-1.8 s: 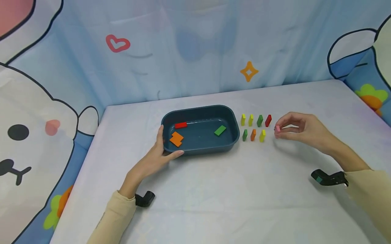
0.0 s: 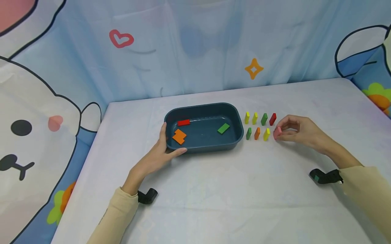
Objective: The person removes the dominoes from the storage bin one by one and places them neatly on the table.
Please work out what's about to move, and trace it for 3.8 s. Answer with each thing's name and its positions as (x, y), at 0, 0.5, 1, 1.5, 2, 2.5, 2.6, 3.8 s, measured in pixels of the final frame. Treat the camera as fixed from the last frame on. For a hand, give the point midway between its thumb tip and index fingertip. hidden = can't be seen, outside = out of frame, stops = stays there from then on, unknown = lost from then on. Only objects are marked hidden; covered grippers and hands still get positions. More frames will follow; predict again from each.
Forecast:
right hand: (285, 133) (285, 133) (297, 136) (266, 132) (226, 125) (225, 128) (227, 129) (231, 130)

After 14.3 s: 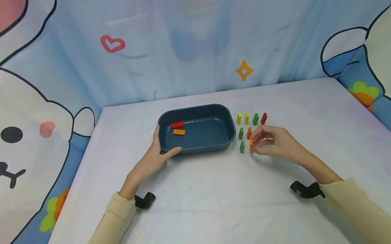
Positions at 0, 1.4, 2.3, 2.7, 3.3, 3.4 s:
right hand: (262, 145) (262, 147) (269, 151) (265, 129) (198, 114) (192, 117)

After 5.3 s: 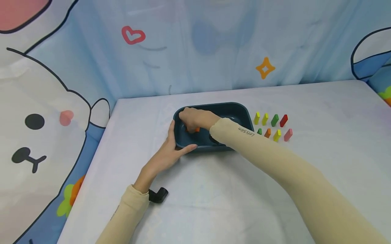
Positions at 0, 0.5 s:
orange domino: (196, 129) (196, 116)
right hand: (199, 129) (208, 118)

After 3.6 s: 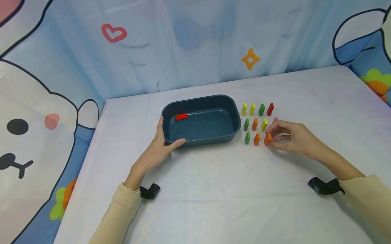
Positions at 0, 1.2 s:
right hand: (277, 140) (244, 107)

